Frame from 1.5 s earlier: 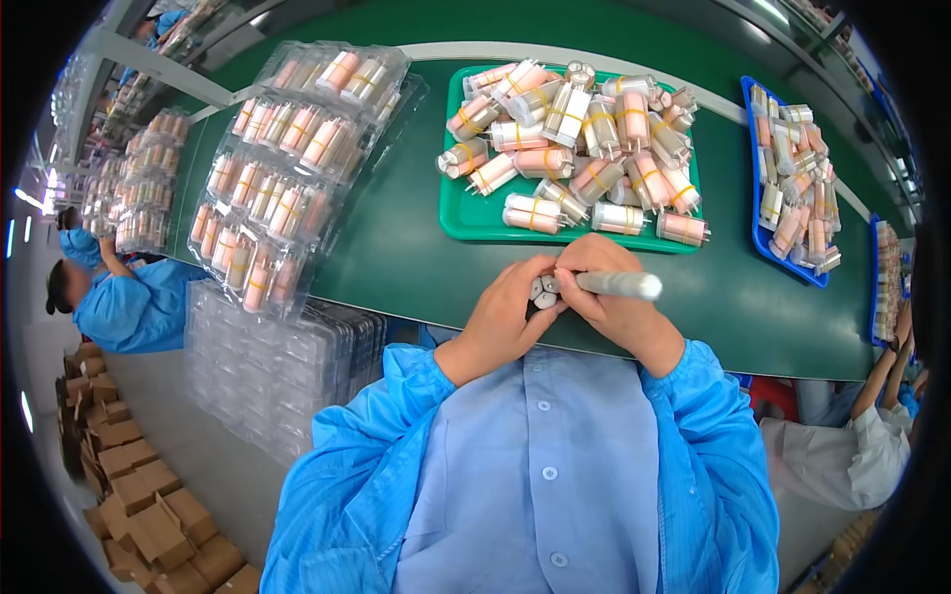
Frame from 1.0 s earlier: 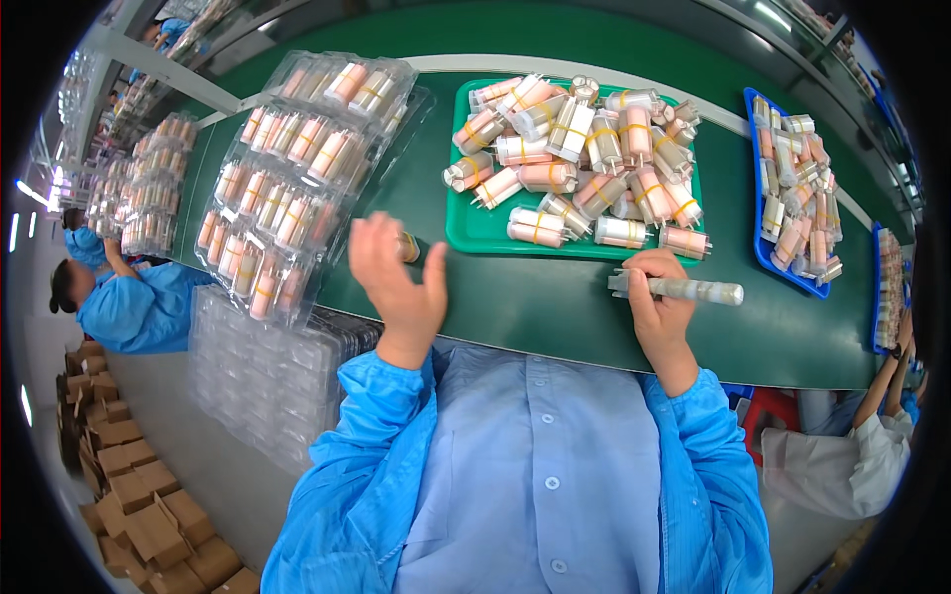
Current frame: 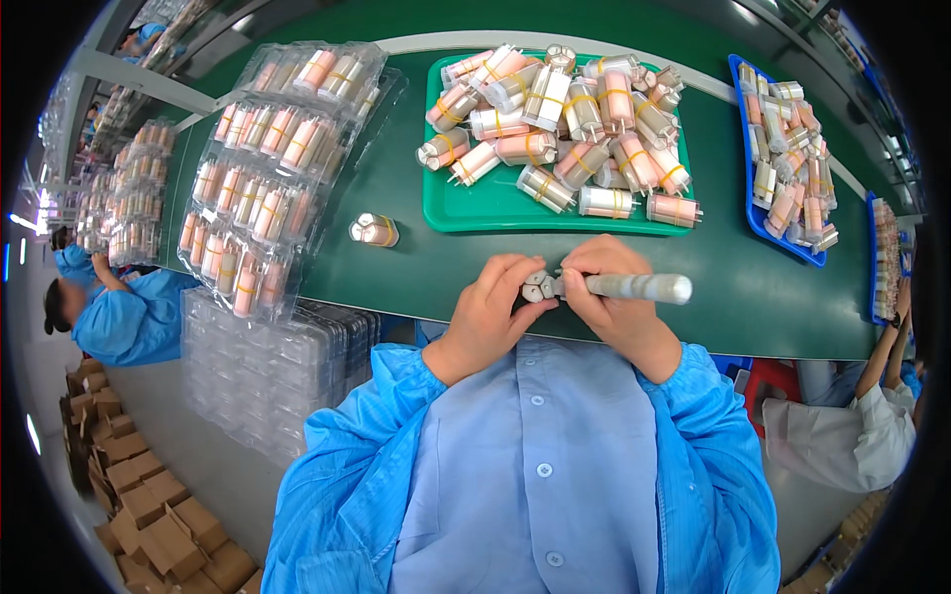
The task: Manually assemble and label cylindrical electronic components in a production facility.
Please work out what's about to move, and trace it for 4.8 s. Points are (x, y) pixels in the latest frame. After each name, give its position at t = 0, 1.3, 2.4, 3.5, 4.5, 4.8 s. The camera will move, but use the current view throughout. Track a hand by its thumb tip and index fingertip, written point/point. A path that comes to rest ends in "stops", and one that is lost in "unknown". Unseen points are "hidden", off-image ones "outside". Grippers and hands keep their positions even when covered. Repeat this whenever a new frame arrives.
grey tape-wrapped hand tool: (627, 287) (634, 265) (648, 260) (623, 279) (613, 274) (632, 263)
banded bundle of cylindrical components: (374, 230) (374, 230) (317, 187) hidden hidden hidden
banded bundle of cylindrical components: (539, 287) (546, 279) (338, 218) hidden hidden hidden
banded bundle of cylindrical components: (443, 150) (443, 150) (443, 150) (443, 150) (536, 273) (534, 265)
left hand: (549, 305)/(543, 259) (546, 300)/(542, 239) (360, 200)/(329, 176) (436, 151)/(415, 113) (546, 284)/(541, 245) (539, 277)/(534, 240)
right hand: (559, 273)/(570, 270) (565, 256)/(576, 255) (596, 249)/(600, 248) (574, 264)/(583, 261) (551, 261)/(564, 257) (559, 254)/(568, 251)

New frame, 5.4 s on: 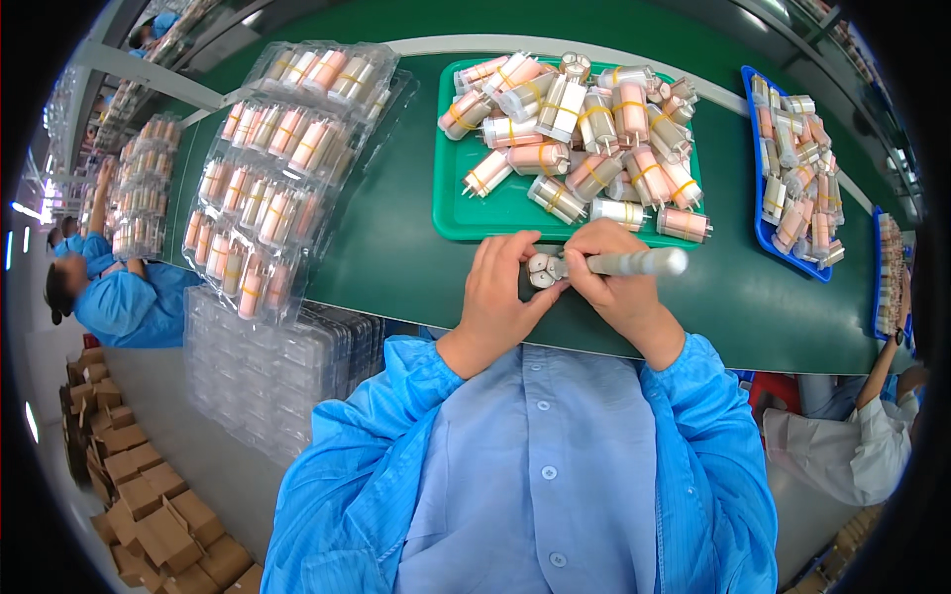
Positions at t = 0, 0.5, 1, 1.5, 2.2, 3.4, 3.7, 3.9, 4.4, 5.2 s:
grey tape-wrapped hand tool: (624, 264) (615, 264) (657, 256) (651, 250) (631, 281) (637, 257) (619, 263) (668, 264) (644, 258) (620, 292)
banded bundle of cylindrical components: (545, 270) (547, 270) (361, 205) (361, 207) (361, 207) (361, 207) (361, 207) (361, 207) (364, 191) hidden
banded bundle of cylindrical components: (487, 174) (487, 174) (487, 174) (489, 174) (549, 276) (550, 270) (550, 271) (512, 278) (361, 219) hidden
left hand: (544, 281)/(534, 233) (546, 287)/(549, 239) (375, 211)/(343, 187) (483, 191)/(469, 167) (563, 289)/(554, 255) (550, 292)/(546, 234) (563, 294)/(555, 241) (520, 280)/(510, 250) (384, 205)/(340, 189) (272, 65)/(261, 49)
right hand: (562, 257)/(573, 256) (560, 253)/(571, 252) (600, 240)/(607, 241) (594, 240)/(602, 240) (570, 263)/(582, 263) (572, 248)/(582, 248) (564, 252)/(574, 252) (601, 242)/(604, 244) (591, 251)/(597, 253) (576, 273)/(584, 269)

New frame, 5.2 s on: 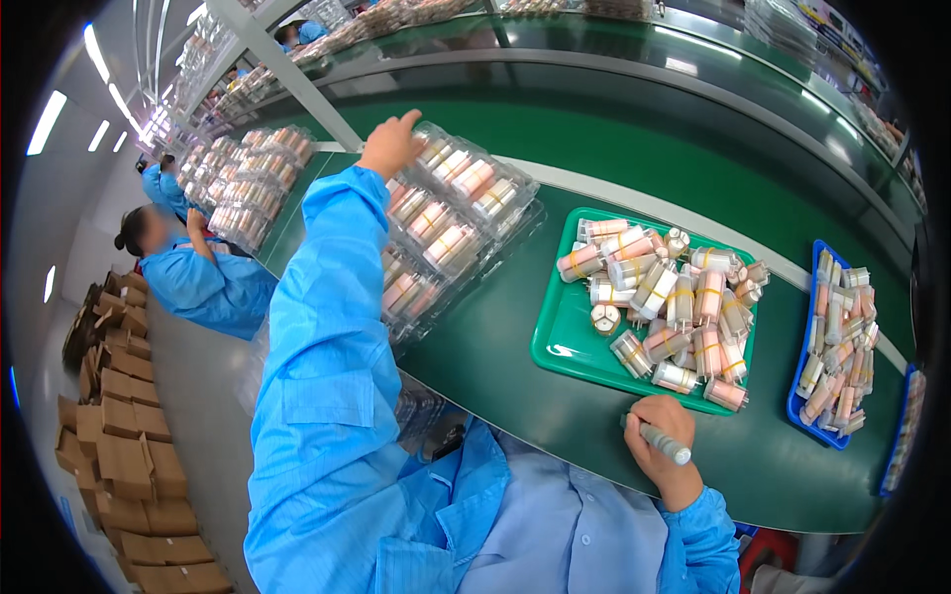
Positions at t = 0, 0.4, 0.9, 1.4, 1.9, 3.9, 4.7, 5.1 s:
grey tape-wrapped hand tool: (658, 440) (652, 441) (655, 421) (658, 429) (649, 439) (641, 431) (696, 417) (645, 422)
clear plastic blister tray: (333, 401) (333, 401) (333, 401) (333, 401) (294, 418) (409, 237) stops
banded bundle of cylindrical components: (605, 318) (605, 318) (605, 318) (605, 318) (605, 318) (605, 318) (595, 412) (591, 411)
left hand: (422, 139)/(416, 119) (334, 173)/(325, 154) (372, 212)/(370, 187) (344, 419)/(333, 404) (328, 443)/(322, 437) (317, 303)/(327, 302) (593, 419)/(605, 393) (593, 421)/(600, 395)
right hand: (629, 416)/(636, 415) (620, 421)/(628, 420) (626, 408)/(633, 410) (625, 415)/(632, 417) (613, 425)/(618, 427) (604, 419)/(613, 421) (644, 400)/(650, 404) (607, 407)/(620, 407)

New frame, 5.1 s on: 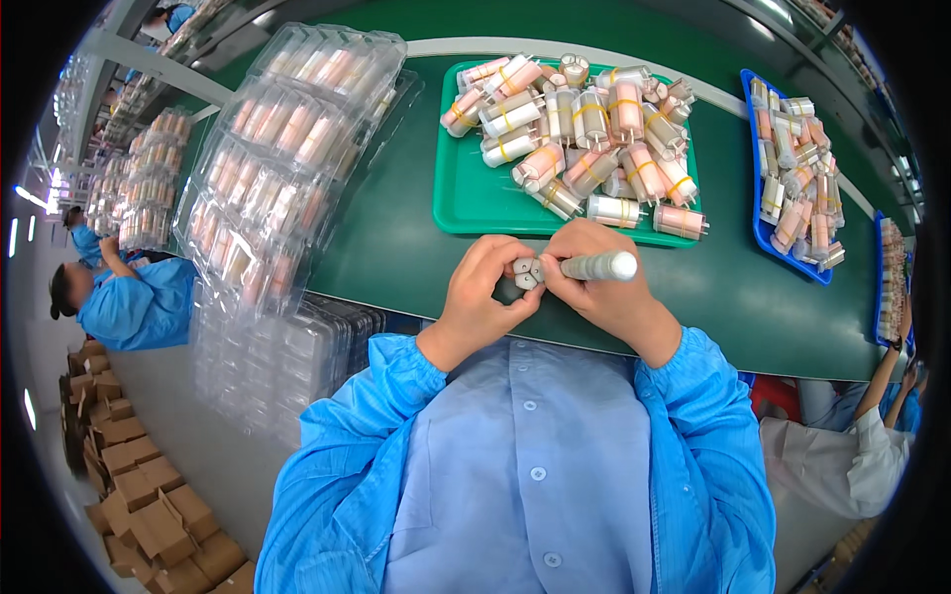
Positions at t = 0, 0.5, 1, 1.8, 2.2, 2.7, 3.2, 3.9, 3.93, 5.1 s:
grey tape-wrapped hand tool: (591, 267) (634, 249) (648, 266) (630, 272) (634, 264) (664, 262) (648, 269) (640, 265) (642, 267) (615, 274)
banded bundle of cylindrical components: (528, 273) (548, 279) (555, 275) (553, 278) (553, 276) (531, 282) (231, 283) stops
banded bundle of cylindrical components: (538, 165) (538, 165) (538, 165) (538, 165) (538, 165) (538, 165) (538, 165) (541, 166) (542, 167) (538, 282)
left hand: (535, 285)/(530, 251) (535, 295)/(540, 258) (551, 294)/(565, 254) (554, 288)/(555, 250) (551, 296)/(557, 246) (537, 294)/(524, 254) (240, 289)/(219, 263) (548, 203)/(527, 160) (549, 200)/(530, 159) (544, 304)/(537, 251)
right hand: (541, 260)/(556, 257) (562, 247)/(572, 249) (582, 252)/(595, 251) (569, 261)/(581, 260) (571, 254)/(584, 252) (599, 245)/(602, 242) (595, 253)/(596, 250) (582, 249)/(590, 247) (583, 248)/(590, 246) (551, 263)/(564, 258)

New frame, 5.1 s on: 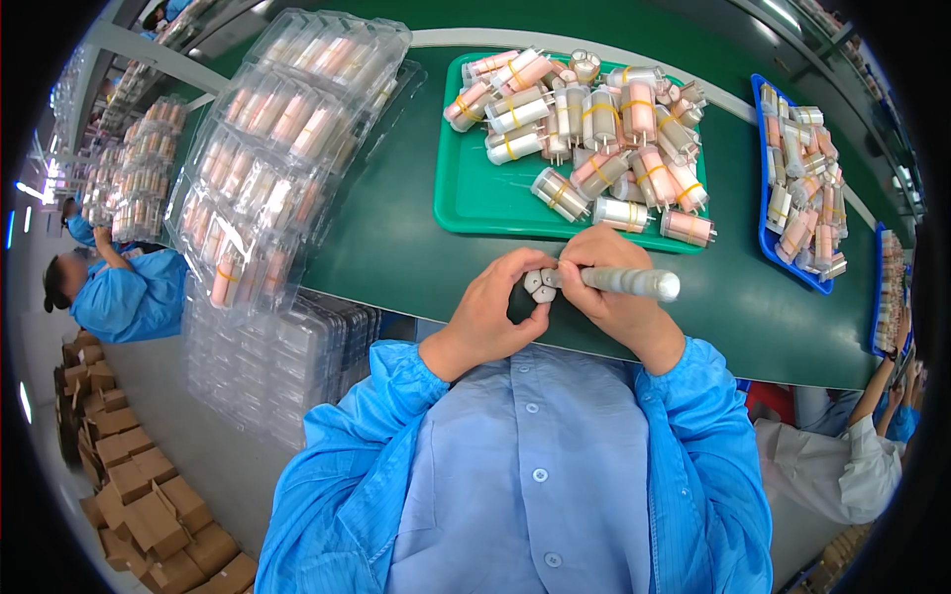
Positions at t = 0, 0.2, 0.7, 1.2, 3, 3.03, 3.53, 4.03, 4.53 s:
grey tape-wrapped hand tool: (621, 281) (614, 293) (615, 286) (671, 263) (633, 273) (629, 275) (633, 277) (647, 265) (671, 265)
banded bundle of cylindrical components: (541, 285) (541, 286) (542, 291) (476, 279) hidden hidden hidden hidden hidden
banded bundle of cylindrical components: (517, 110) (517, 110) (517, 110) (517, 110) (551, 280) (552, 280) (547, 279) (547, 276) (526, 272)
left hand: (546, 306)/(542, 253) (548, 298)/(540, 243) (543, 309)/(550, 240) (480, 288)/(453, 248) (556, 296)/(552, 261) (556, 297)/(553, 260) (548, 297)/(549, 238) (550, 293)/(546, 231) (533, 291)/(521, 243)
right hand: (556, 267)/(570, 262) (552, 271)/(565, 266) (551, 272)/(563, 266) (604, 244)/(606, 241) (568, 260)/(578, 261) (566, 261)/(576, 261) (565, 261)/(577, 259) (571, 253)/(583, 253) (611, 246)/(610, 244)

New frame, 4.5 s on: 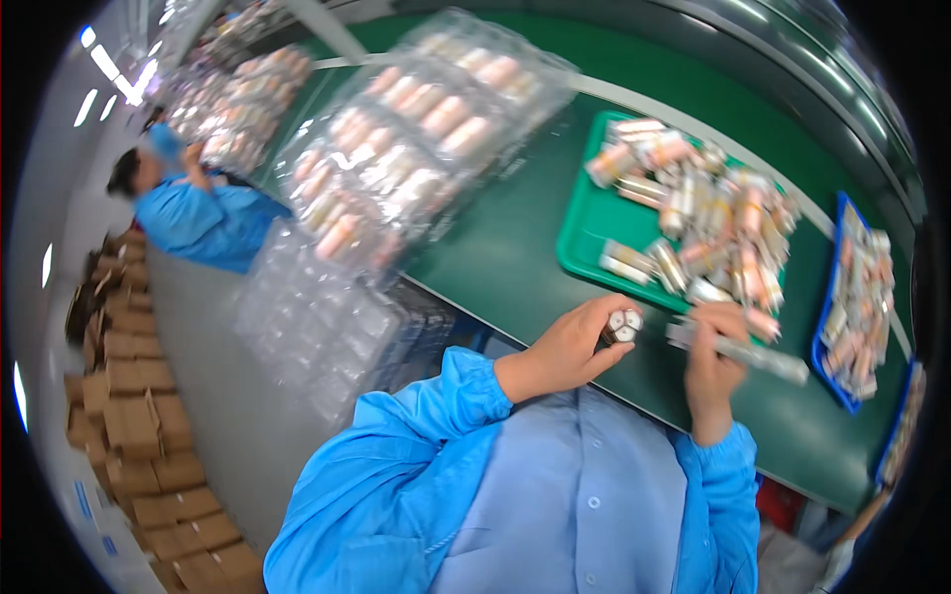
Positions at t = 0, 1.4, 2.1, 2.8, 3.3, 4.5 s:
grey tape-wrapped hand tool: (740, 352) (727, 348) (722, 360) (707, 357) (702, 351) (751, 346)
banded bundle of cylindrical components: (623, 325) (330, 183) stops
banded bundle of cylindrical components: (627, 263) (629, 335) (630, 334) (628, 337) (626, 341) (509, 231)
banded bundle of cylindrical components: (706, 258) (706, 258) (706, 258) (706, 258) (706, 258) (643, 328)
left hand: (619, 344)/(623, 298) (626, 349)/(634, 317) (626, 351)/(636, 315) (624, 347)/(639, 306) (630, 360)/(643, 312) (620, 346)/(643, 312)
right hand: (697, 322)/(696, 320) (676, 322)/(683, 325) (664, 327)/(673, 330) (649, 328)/(660, 331) (651, 330)/(660, 330) (705, 312)/(709, 316)

